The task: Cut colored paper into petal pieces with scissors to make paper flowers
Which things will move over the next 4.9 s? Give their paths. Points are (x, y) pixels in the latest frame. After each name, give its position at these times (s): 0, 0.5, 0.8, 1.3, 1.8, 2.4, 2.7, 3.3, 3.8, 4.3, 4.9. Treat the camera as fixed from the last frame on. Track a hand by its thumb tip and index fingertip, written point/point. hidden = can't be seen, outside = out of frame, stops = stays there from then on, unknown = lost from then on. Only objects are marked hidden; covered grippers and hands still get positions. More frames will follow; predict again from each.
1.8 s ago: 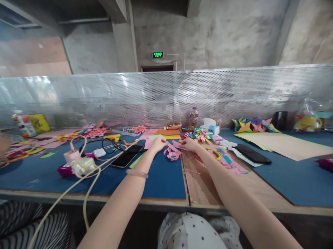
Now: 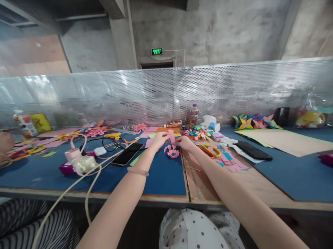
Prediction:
left hand: (172, 135)/(172, 136) (169, 130)/(169, 132) (163, 127)/(166, 130) (168, 132)/(169, 132) (169, 133)/(169, 134) (169, 132)/(170, 133) (169, 133)/(170, 133) (170, 134)/(170, 134) (171, 135)/(170, 135) (172, 135)/(171, 135) (173, 136)/(174, 135)
right hand: (173, 144)/(174, 146) (172, 138)/(173, 140) (166, 139)/(168, 140) (168, 139)/(169, 141) (169, 139)/(170, 143) (168, 139)/(170, 142) (168, 139)/(169, 142) (169, 139)/(170, 142) (171, 137)/(172, 140) (171, 140)/(172, 143) (173, 139)/(172, 141)

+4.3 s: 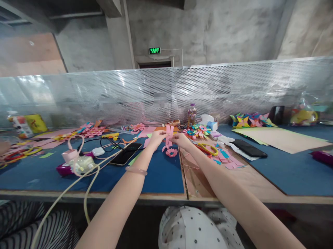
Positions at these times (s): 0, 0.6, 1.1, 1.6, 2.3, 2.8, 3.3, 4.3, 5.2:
red and yellow handled scissors: (206, 149) (206, 149) (206, 149) (206, 149) (206, 149) (200, 147) (201, 135) hidden (203, 138)
pink paper strip: (169, 134) (171, 135) (172, 136) (175, 134) (185, 135) (185, 132) (196, 130) (190, 130) (171, 128)
left hand: (170, 134)/(170, 134) (171, 135)/(172, 134) (172, 137)/(172, 136) (174, 137)/(173, 137) (188, 138)/(187, 139) (184, 131)/(182, 133) (204, 130)/(200, 134) (188, 132)/(186, 133) (175, 127)/(173, 129)
right hand: (169, 140)/(171, 142) (171, 138)/(170, 141) (173, 140)/(171, 142) (175, 137)/(176, 142) (186, 138)/(190, 145) (198, 146)/(204, 148) (200, 137)/(201, 140) unknown

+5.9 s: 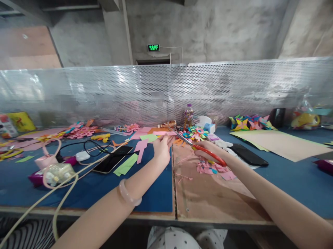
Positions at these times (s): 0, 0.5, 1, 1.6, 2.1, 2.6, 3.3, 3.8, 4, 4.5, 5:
left hand: (169, 134)/(169, 135) (170, 134)/(170, 135) (170, 135)/(170, 135) (170, 136)/(169, 136) (170, 138)/(168, 139) (170, 138)/(168, 139) (171, 139)/(168, 139) (170, 139)/(168, 139) (170, 139)/(168, 139) (169, 139)/(167, 139) (163, 137)/(161, 138)

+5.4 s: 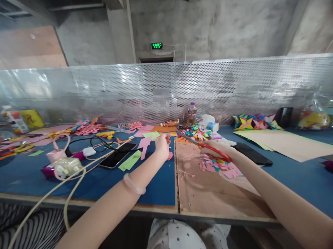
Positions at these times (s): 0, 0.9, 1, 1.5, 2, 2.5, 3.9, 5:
left hand: (167, 135)/(165, 134) (170, 131)/(166, 130) (170, 131)/(167, 129) (173, 131)/(171, 130) (173, 132)/(172, 133) stops
right hand: (202, 152)/(203, 153) (193, 147)/(199, 151) stops

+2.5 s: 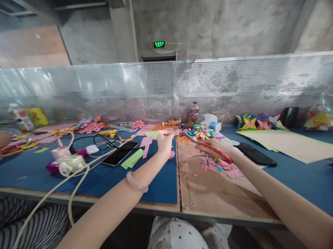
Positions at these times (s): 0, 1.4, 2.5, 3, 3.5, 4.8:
right hand: (197, 148)/(206, 153) (196, 148)/(205, 153) (196, 148)/(205, 154) (196, 149)/(204, 154) (196, 149)/(205, 154) (203, 143)/(205, 146)

